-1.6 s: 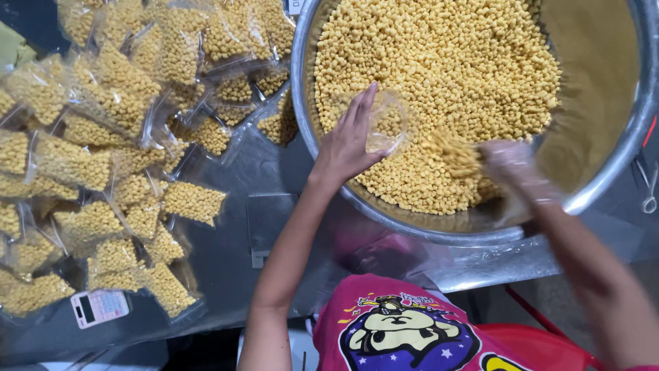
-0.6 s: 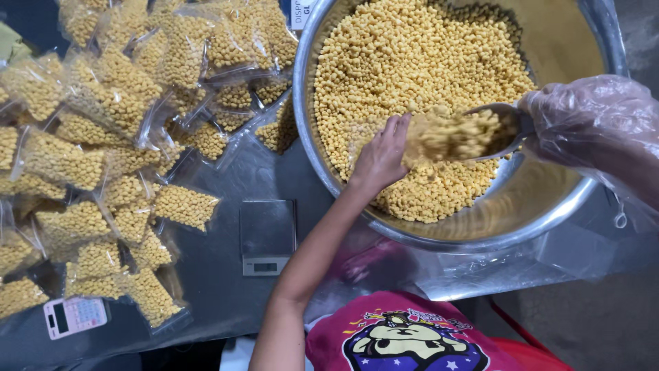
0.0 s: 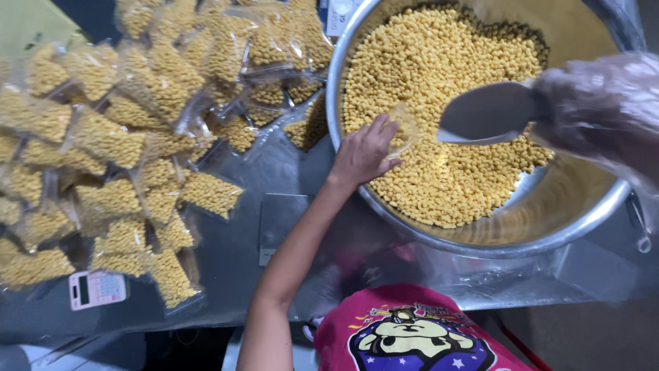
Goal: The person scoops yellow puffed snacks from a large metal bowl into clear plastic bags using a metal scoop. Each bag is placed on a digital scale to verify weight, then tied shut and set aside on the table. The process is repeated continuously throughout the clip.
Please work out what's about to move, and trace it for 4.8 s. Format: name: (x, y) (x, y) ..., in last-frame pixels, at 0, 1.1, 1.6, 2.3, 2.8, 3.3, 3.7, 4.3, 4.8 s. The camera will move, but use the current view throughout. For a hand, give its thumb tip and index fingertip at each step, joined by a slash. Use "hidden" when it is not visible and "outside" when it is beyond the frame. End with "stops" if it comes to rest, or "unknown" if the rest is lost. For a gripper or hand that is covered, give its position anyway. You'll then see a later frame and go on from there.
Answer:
metal scoop: (494, 112) (474, 172) (491, 169) (396, 232) (356, 210) (452, 160) (471, 142) stops
clear plastic snack bag: (391, 134) (266, 228) (270, 225) (273, 226) (273, 226) (273, 226) (273, 226) (262, 225) (282, 215)
left hand: (394, 156)/(394, 120) (285, 213)/(287, 205) (318, 228)/(315, 206) (314, 295)/(311, 285) (296, 292)/(292, 283) (297, 284)/(294, 275) (248, 229)/(229, 221) (263, 227)/(264, 219) (282, 214)/(279, 213)
right hand: (533, 136)/(533, 111) (507, 191)/(506, 180) (525, 203)/(524, 179) (410, 263)/(413, 245) (361, 242)/(364, 213) (449, 221)/(468, 201) (318, 214)/(312, 219) (277, 220)/(270, 222) (285, 215)/(285, 214)

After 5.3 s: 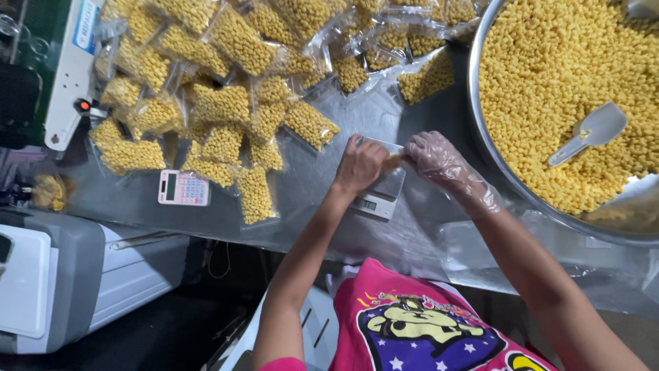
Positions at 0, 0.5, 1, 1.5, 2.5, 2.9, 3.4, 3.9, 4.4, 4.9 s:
clear plastic snack bag: (391, 162) (387, 166) (402, 194) (409, 73) stops
clear plastic snack bag: hidden hidden hidden hidden (499, 253) (490, 251) (479, 244) (469, 233) (466, 235) (452, 220)
left hand: (389, 159)/(387, 159) (379, 162)/(380, 160) (400, 177)/(391, 176) (429, 58)/(415, 59) (508, 245)/(505, 244) (494, 252)/(489, 251) (479, 249)/(473, 244) (463, 223)/(461, 208) (463, 211)/(458, 210) (464, 267)/(509, 213)
right hand: (399, 163)/(405, 157) (392, 162)/(393, 156) (429, 189)/(436, 187) (479, 272)/(485, 275) (526, 281)/(529, 282) (493, 246)/(499, 242) (480, 246)/(481, 240) (471, 223)/(478, 217) (436, 224)/(432, 215) (449, 215)/(441, 196)

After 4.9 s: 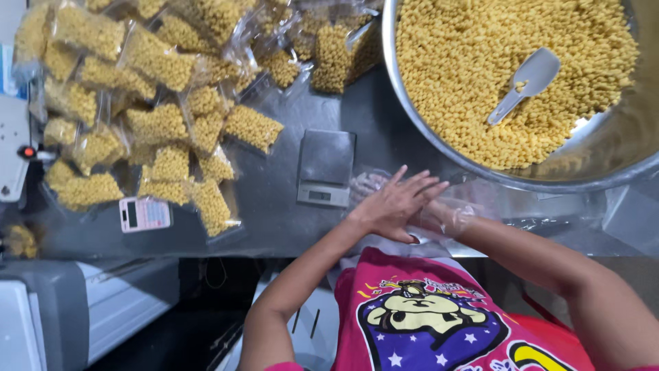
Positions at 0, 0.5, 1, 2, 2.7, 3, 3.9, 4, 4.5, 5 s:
metal scoop: (531, 78) (531, 78) (622, 87) (602, 62) (569, 56) (613, 49) (585, 145) (586, 143) (566, 133) (550, 127)
clear plastic snack bag: (396, 198) (388, 117) (462, 56) (485, 72) (484, 62) (463, 51) (373, 80) (342, 104) (322, 151) (323, 154)
left hand: (412, 242)/(440, 183) (403, 148)/(381, 85) (470, 102)/(443, 29) (482, 108)/(502, 42) (476, 93)/(507, 28) (465, 76)/(457, 50) (346, 70)/(371, 51) (325, 93)/(346, 78) (361, 162)/(362, 145) (390, 213)/(389, 201)
right hand: (396, 193)/(387, 175) (501, 99)/(518, 99) (628, 99)/(633, 97) (650, 79)/outside (630, 61)/(652, 49) (640, 77)/(652, 68) (610, 164)/(617, 143) (609, 160)/(614, 140) (596, 137)/(592, 129) (583, 148)/(580, 128)

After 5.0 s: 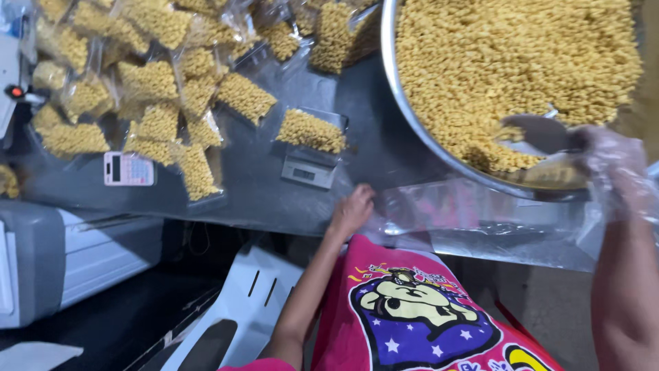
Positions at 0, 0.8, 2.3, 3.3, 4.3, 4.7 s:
metal scoop: (539, 135) (516, 135) (524, 127) stops
clear plastic snack bag: (311, 132) (311, 132) (311, 132) (297, 134) (314, 135) (311, 138)
left hand: (371, 201)/(372, 189) (309, 207)/(308, 199) (299, 181)/(300, 174) (292, 128)/(292, 125) (304, 122)/(305, 122) (296, 128)/(301, 127)
right hand: (568, 160)/(569, 139) (535, 150)/(549, 135) (400, 155)/(392, 148) (301, 131)/(302, 124) (311, 126)/(312, 119) (301, 129)/(304, 125)

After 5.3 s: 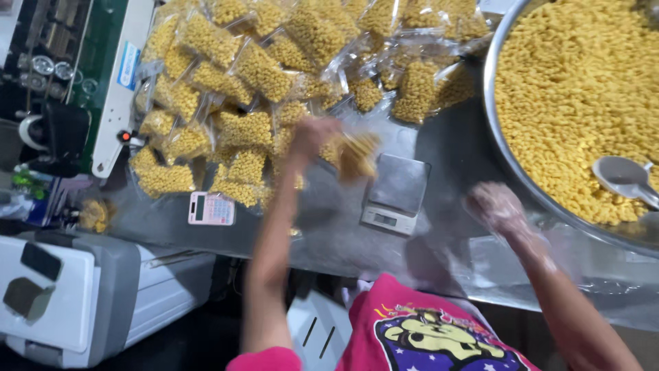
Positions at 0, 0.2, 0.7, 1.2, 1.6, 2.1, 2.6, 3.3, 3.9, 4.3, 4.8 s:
metal scoop: (624, 177) (624, 177) (624, 177) (624, 177) (624, 177) (624, 177) (624, 177) (624, 177) (612, 181) (595, 189) (639, 169)
clear plastic snack bag: (355, 155) (286, 50) (264, 29) stops
clear plastic snack bag: hidden hidden (530, 262) (522, 269) (534, 286) (495, 253) (473, 239) (496, 241) (594, 133) (595, 112) (580, 126)
left hand: (347, 124)/(346, 129) (290, 57)/(278, 57) (529, 266)/(502, 253) (561, 263)/(531, 263) (526, 271)/(522, 267) (487, 240)/(480, 239) (460, 217)/(460, 216) (515, 286)/(562, 232) (604, 169)/(587, 102) (594, 148)/(598, 72) (563, 154)/(584, 91)
right hand: (465, 203)/(472, 204) (489, 239)/(490, 236) (563, 307)/(568, 307) (584, 333)/(586, 333) (547, 278)/(549, 271) (490, 234)/(492, 228) (456, 238)/(453, 226) (479, 259)/(474, 241) (658, 192)/(649, 181) (614, 196)/(615, 186) outside

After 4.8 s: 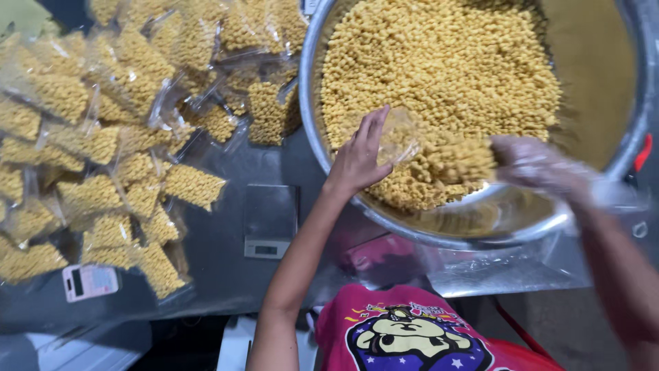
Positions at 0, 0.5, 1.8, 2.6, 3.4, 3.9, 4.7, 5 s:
metal scoop: (463, 160) (484, 133) (505, 163) (472, 180) (485, 182) (489, 194) (439, 163) (439, 163)
clear plastic snack bag: (393, 137) (395, 140) (254, 159) (264, 210) (269, 211) (269, 211) (269, 211) (254, 208)
left hand: (391, 164)/(385, 104) (404, 170)/(405, 107) (227, 150)/(240, 132) (310, 217)/(308, 198) (333, 286)/(325, 277) (318, 284)/(309, 271) (298, 280)/(290, 264) (257, 240)/(249, 222)
right hand: (492, 175)/(479, 151) (534, 142)/(556, 122) (530, 165)/(537, 164) (510, 197)/(494, 173) (510, 216)/(516, 200) (504, 248)/(510, 227) (323, 212)/(323, 215) (264, 200)/(274, 192)

